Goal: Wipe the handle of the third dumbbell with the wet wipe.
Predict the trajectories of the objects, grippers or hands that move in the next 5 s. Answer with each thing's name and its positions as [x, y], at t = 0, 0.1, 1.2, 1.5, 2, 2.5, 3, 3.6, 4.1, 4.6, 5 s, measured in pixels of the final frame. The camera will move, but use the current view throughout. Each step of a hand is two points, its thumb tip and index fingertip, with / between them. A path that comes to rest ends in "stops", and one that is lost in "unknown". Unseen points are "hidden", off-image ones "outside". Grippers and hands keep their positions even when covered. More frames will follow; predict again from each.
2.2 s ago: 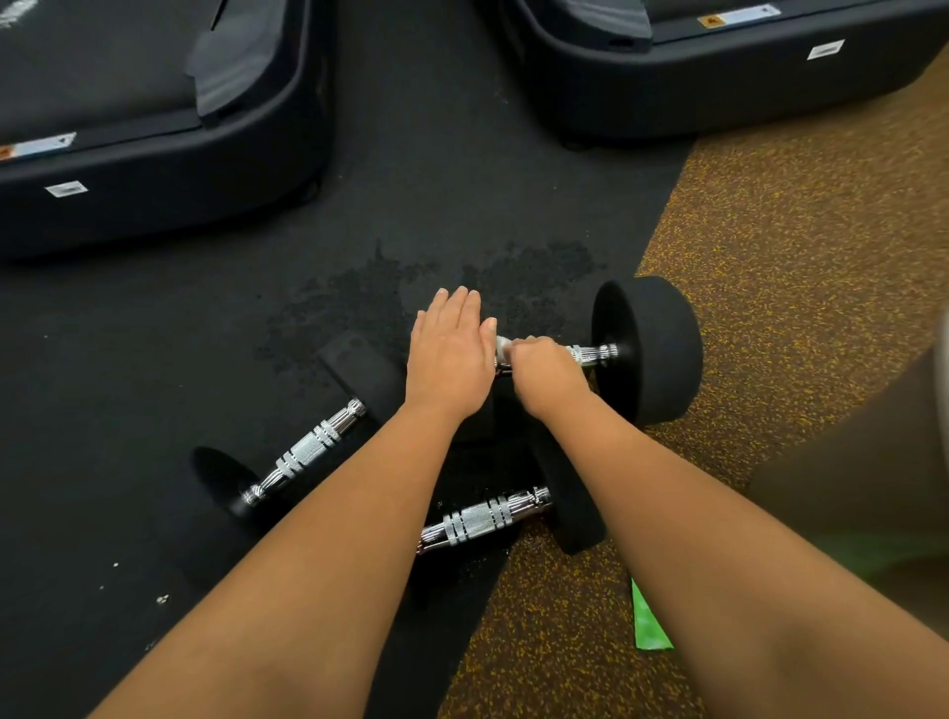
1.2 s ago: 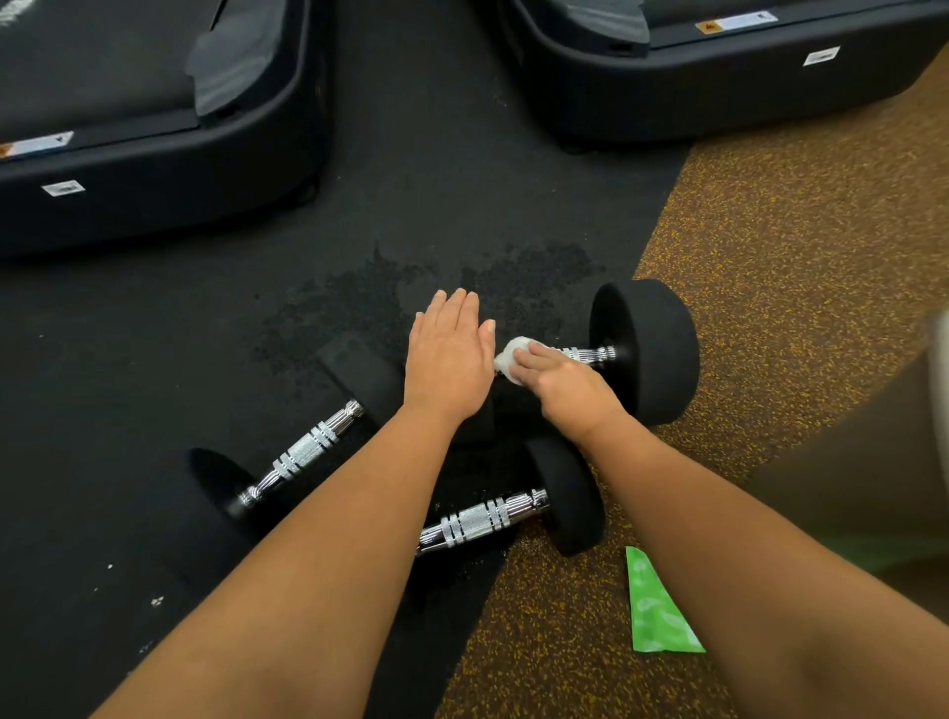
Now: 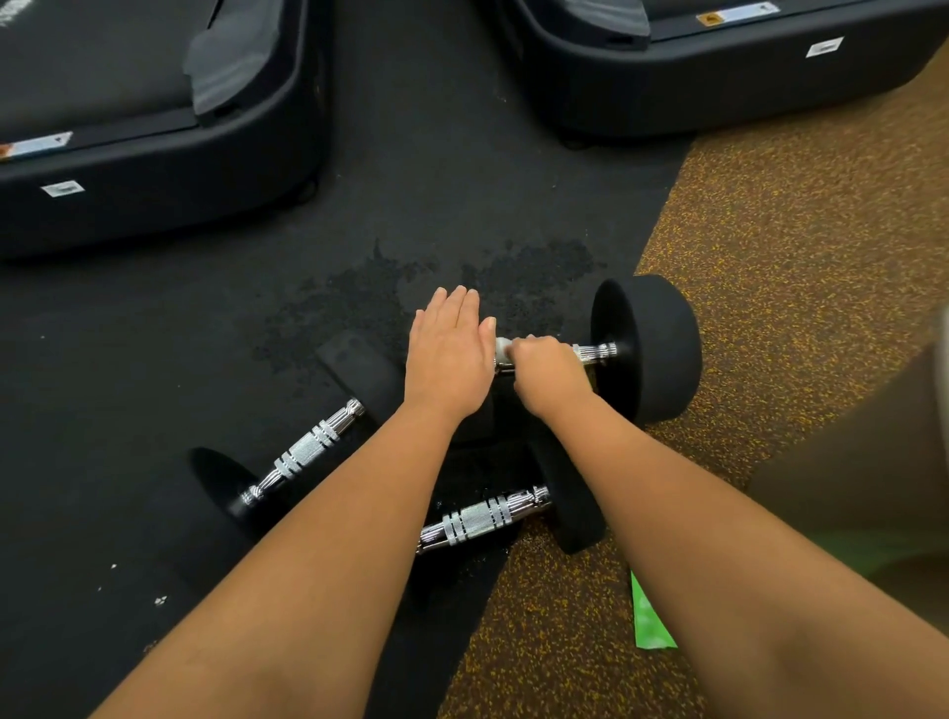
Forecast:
white wet wipe: [506, 350] [508, 349] [510, 349] [510, 344] [512, 346] [517, 353] [525, 360] [508, 357] [506, 354] [503, 351] [503, 346]
right hand: [523, 362]/[516, 353] [516, 374]/[501, 361] [526, 373]/[501, 356] [530, 355]/[524, 348] [538, 366]/[521, 354] [548, 390]/[520, 365] [569, 400]/[535, 374] [529, 385]/[503, 369] [526, 391]/[505, 379] [524, 376]/[502, 365] [516, 363]/[513, 348]

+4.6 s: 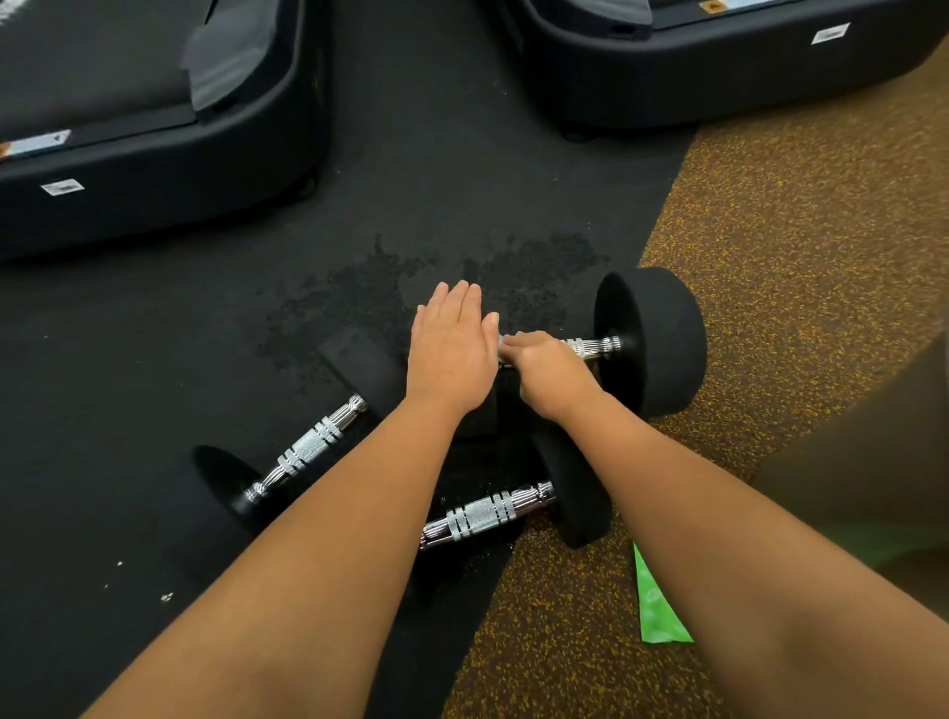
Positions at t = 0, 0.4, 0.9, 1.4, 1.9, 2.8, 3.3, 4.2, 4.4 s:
right hand: [527, 371]/[505, 360] [519, 358]/[516, 343] [529, 358]/[518, 346] [532, 367]/[511, 334] [544, 381]/[518, 357] [527, 384]/[513, 372] [520, 383]/[507, 368] [527, 367]/[519, 352] [528, 387]/[506, 374]

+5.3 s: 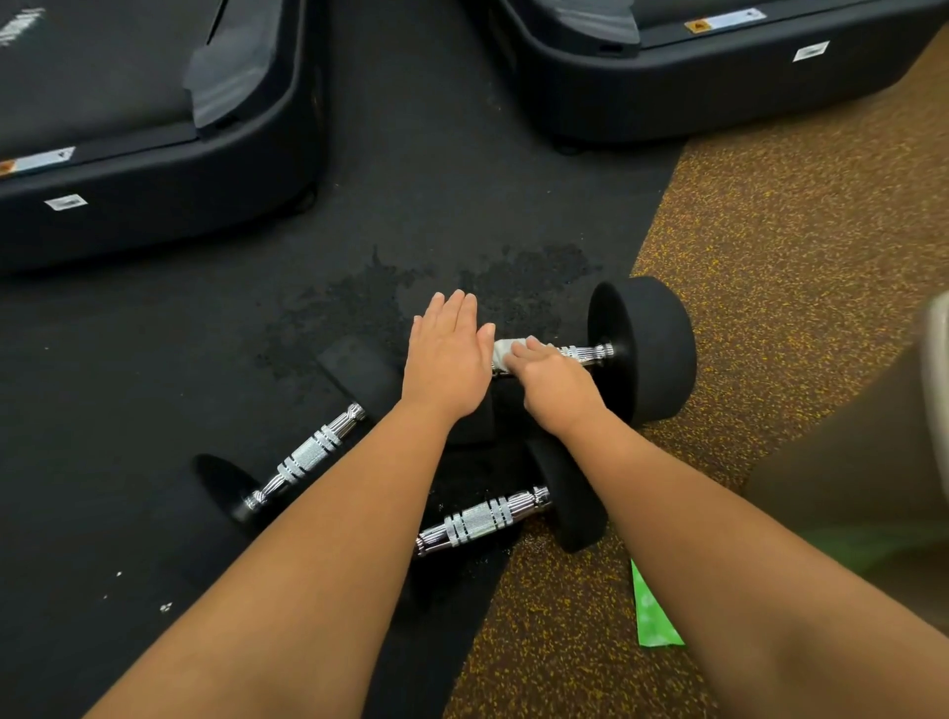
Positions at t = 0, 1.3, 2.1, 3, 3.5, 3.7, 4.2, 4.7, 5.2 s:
white wet wipe: [507, 353] [513, 349] [535, 345] [567, 300] [563, 300] [572, 324] [585, 348] [597, 343] [581, 342]
left hand: [485, 326]/[466, 296] [485, 326]/[468, 296] [489, 321]/[471, 308] [578, 297]/[585, 297] [545, 313]/[540, 283] [553, 344]/[551, 318] [573, 367]/[569, 343] [579, 363]/[578, 349] [566, 364]/[564, 350]
right hand: [531, 374]/[514, 368] [532, 375]/[519, 362] [559, 358]/[541, 342] [616, 264]/[585, 270] [623, 298]/[627, 274] stops

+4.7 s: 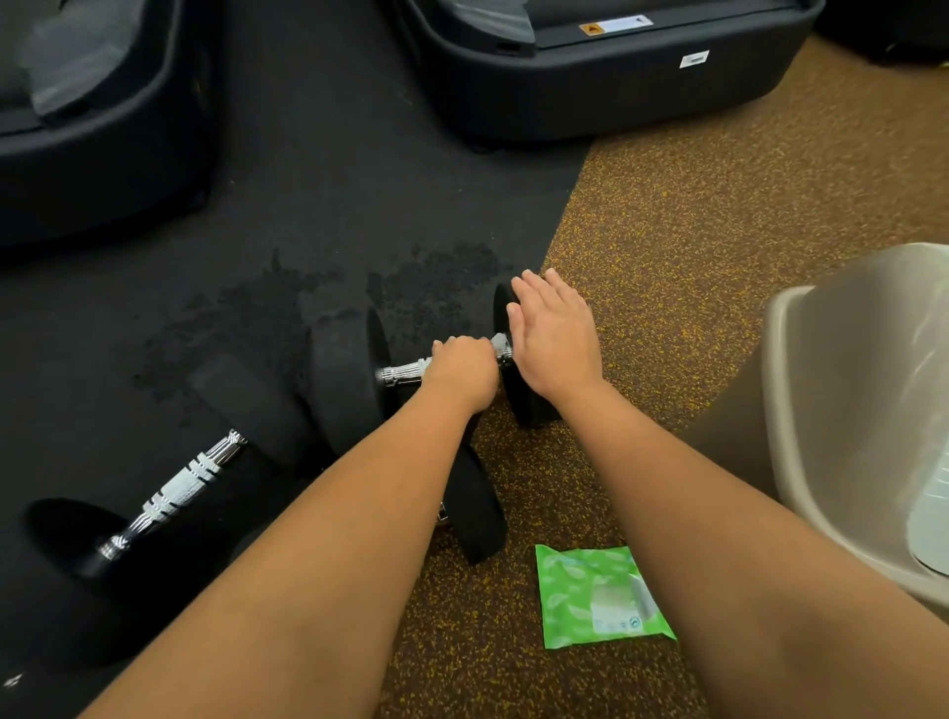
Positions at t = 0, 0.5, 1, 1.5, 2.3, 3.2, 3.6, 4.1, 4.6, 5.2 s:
left hand: [480, 367]/[481, 353] [467, 369]/[466, 354] [461, 385]/[478, 342] [493, 372]/[499, 340] [499, 372]/[499, 331] [478, 384]/[493, 340] [495, 373]/[499, 343] [480, 383]/[480, 341] [489, 378]/[493, 340] [487, 377]/[481, 346]

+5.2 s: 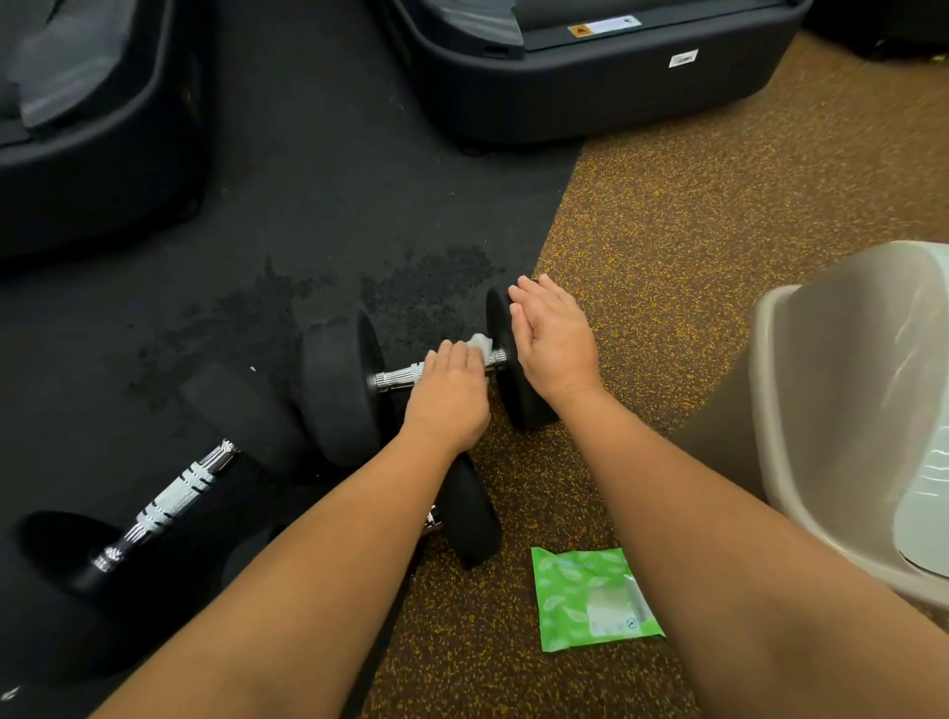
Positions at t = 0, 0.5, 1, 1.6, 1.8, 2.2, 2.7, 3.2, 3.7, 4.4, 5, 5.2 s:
white wet wipe: [477, 348] [490, 353] [492, 350] [492, 350] [475, 355] [492, 348] [482, 349] [478, 348] [486, 357] [484, 361] [486, 362] [468, 366]
left hand: [480, 381]/[473, 350] [495, 374]/[488, 337] [496, 370]/[491, 334] [489, 374]/[490, 338] [467, 381]/[474, 343] [486, 374]/[493, 341] [467, 359]/[468, 353] [467, 356]/[465, 352] [477, 384]/[495, 350] [470, 390]/[492, 355] [474, 385]/[494, 356] [450, 388]/[474, 361]

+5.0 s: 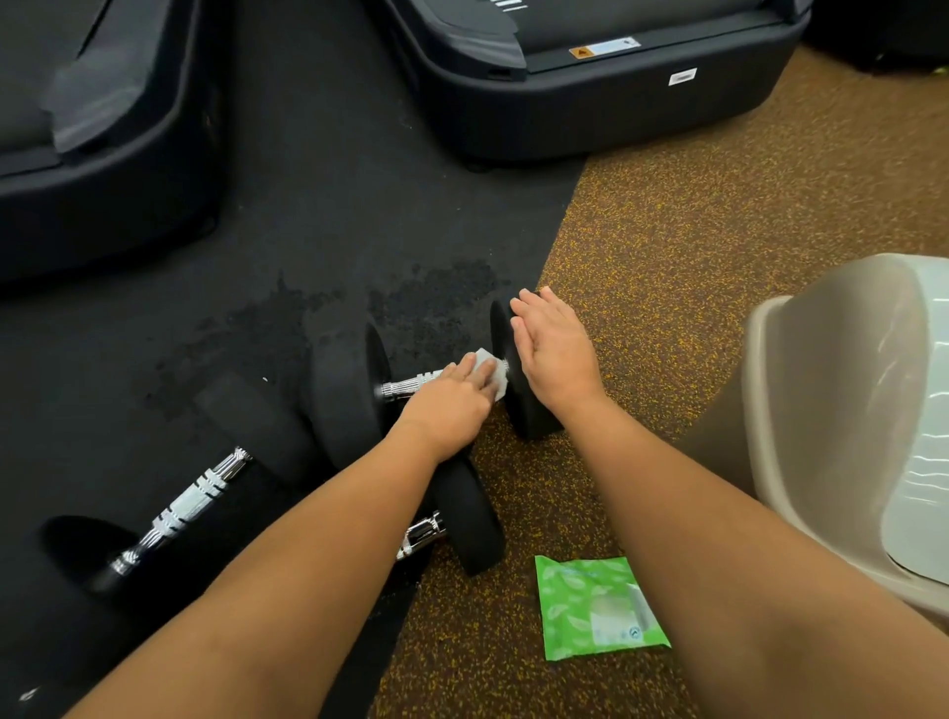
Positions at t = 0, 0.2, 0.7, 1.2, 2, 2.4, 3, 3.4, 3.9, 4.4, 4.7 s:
white wet wipe: [489, 372] [472, 377] [491, 369] [476, 362] [494, 359] [475, 359] [473, 369] [492, 361] [476, 368] [481, 366] [472, 357]
left hand: [478, 395]/[498, 367] [455, 398]/[478, 371] [487, 397]/[498, 369] [465, 381]/[469, 367] [481, 366]/[484, 359] [459, 381]/[468, 366] [455, 398]/[479, 356] [490, 393]/[497, 362] [456, 399]/[479, 371] [469, 390]/[487, 353] [461, 374]/[461, 366]

